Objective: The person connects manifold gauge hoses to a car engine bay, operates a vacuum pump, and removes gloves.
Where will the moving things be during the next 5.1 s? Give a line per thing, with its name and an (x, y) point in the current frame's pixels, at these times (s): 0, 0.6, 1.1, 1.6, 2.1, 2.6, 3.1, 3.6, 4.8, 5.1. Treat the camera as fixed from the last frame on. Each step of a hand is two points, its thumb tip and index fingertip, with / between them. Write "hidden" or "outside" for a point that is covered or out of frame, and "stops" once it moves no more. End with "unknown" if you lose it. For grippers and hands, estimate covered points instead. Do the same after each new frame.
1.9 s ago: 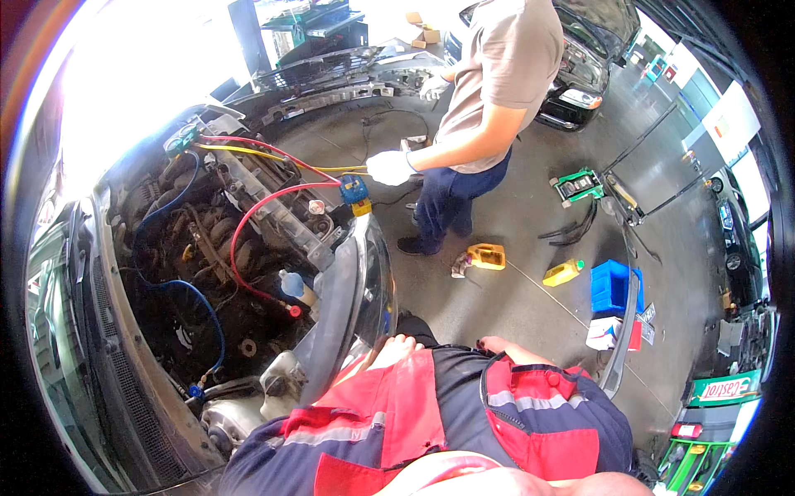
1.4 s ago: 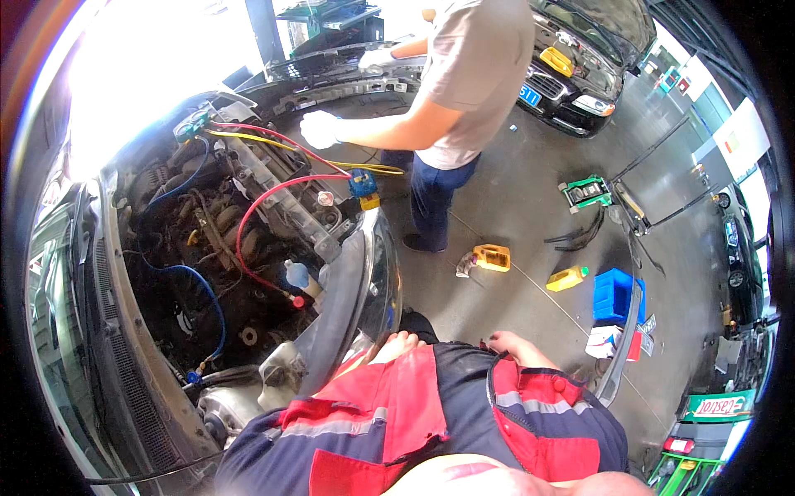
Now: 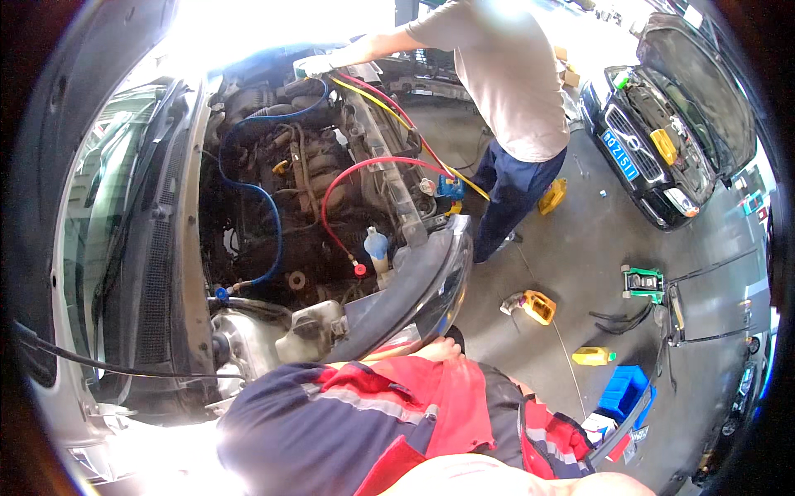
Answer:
yellow charging hose: (407, 125) (407, 125) (407, 125) (407, 125) (407, 125) (407, 125) (443, 168) (444, 172) (459, 195) (460, 192)

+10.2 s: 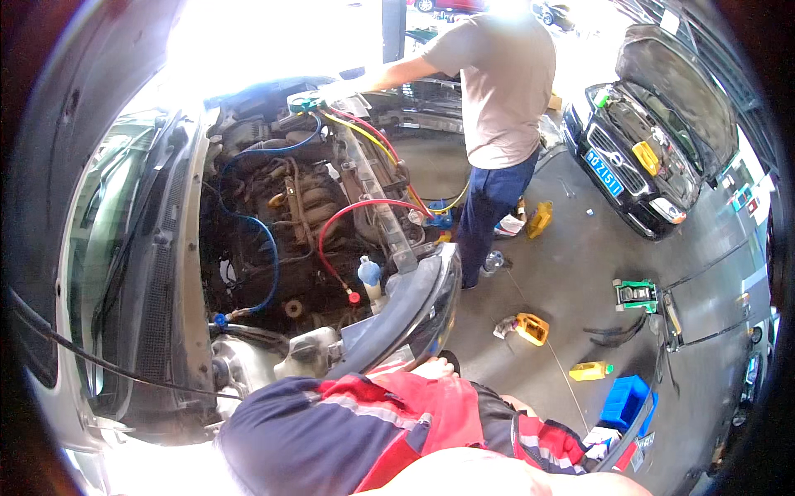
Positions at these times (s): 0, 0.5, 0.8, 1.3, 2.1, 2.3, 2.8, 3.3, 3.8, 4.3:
yellow charging hose: (437, 211) (434, 211) (435, 210) (445, 227) (456, 219) (456, 219) (452, 220) (452, 228) (451, 231) (446, 232)
left hand: (451, 386)/(447, 384) (451, 386)/(448, 384) (452, 387)/(450, 387) (442, 380)/(440, 381) (442, 380)/(441, 379) (448, 387)/(447, 383) (427, 371)/(431, 375) (445, 383)/(440, 383) (416, 363)/(432, 366) (427, 374)/(434, 377)

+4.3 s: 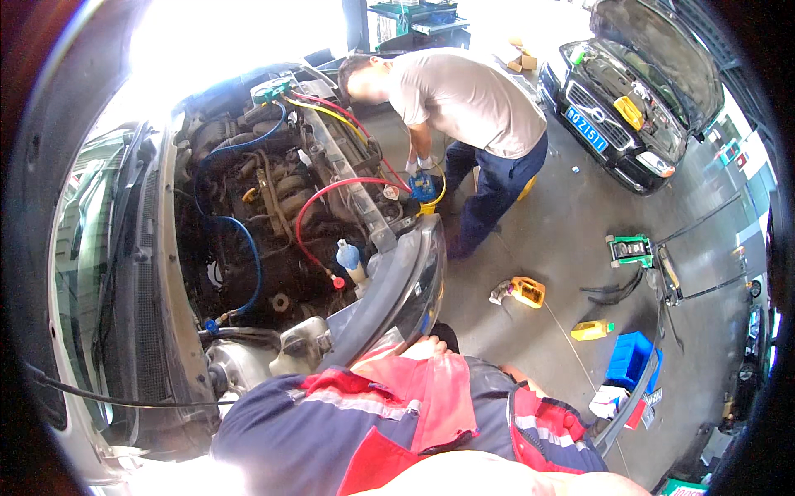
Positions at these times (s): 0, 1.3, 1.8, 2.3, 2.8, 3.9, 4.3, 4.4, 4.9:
yellow charging hose: (430, 203) (437, 203) (437, 209) (439, 207) (439, 222) (443, 210) stops
left hand: (425, 351)/(433, 354) (435, 353)/(438, 354) (444, 369)/(442, 362) (440, 364)/(440, 356) (448, 361)/(449, 357) (442, 361)/(442, 355) stops

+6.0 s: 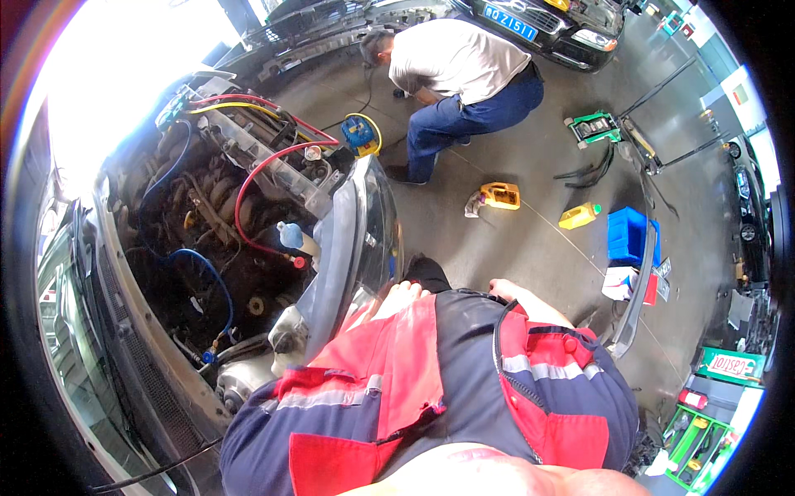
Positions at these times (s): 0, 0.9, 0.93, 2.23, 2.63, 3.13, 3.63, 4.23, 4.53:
black power cord: (369, 89) (367, 89) (365, 89) (341, 80) (402, 61) (407, 55) (393, 80) (354, 96) (353, 112)
right hand: (488, 297)/(490, 291) (487, 295)/(490, 289) (488, 294)/(490, 290) (489, 294)/(493, 289) (490, 295)/(493, 292) (488, 293)/(489, 288) (471, 183)/(471, 154) (505, 275)/(507, 269) (529, 318)/(532, 319)

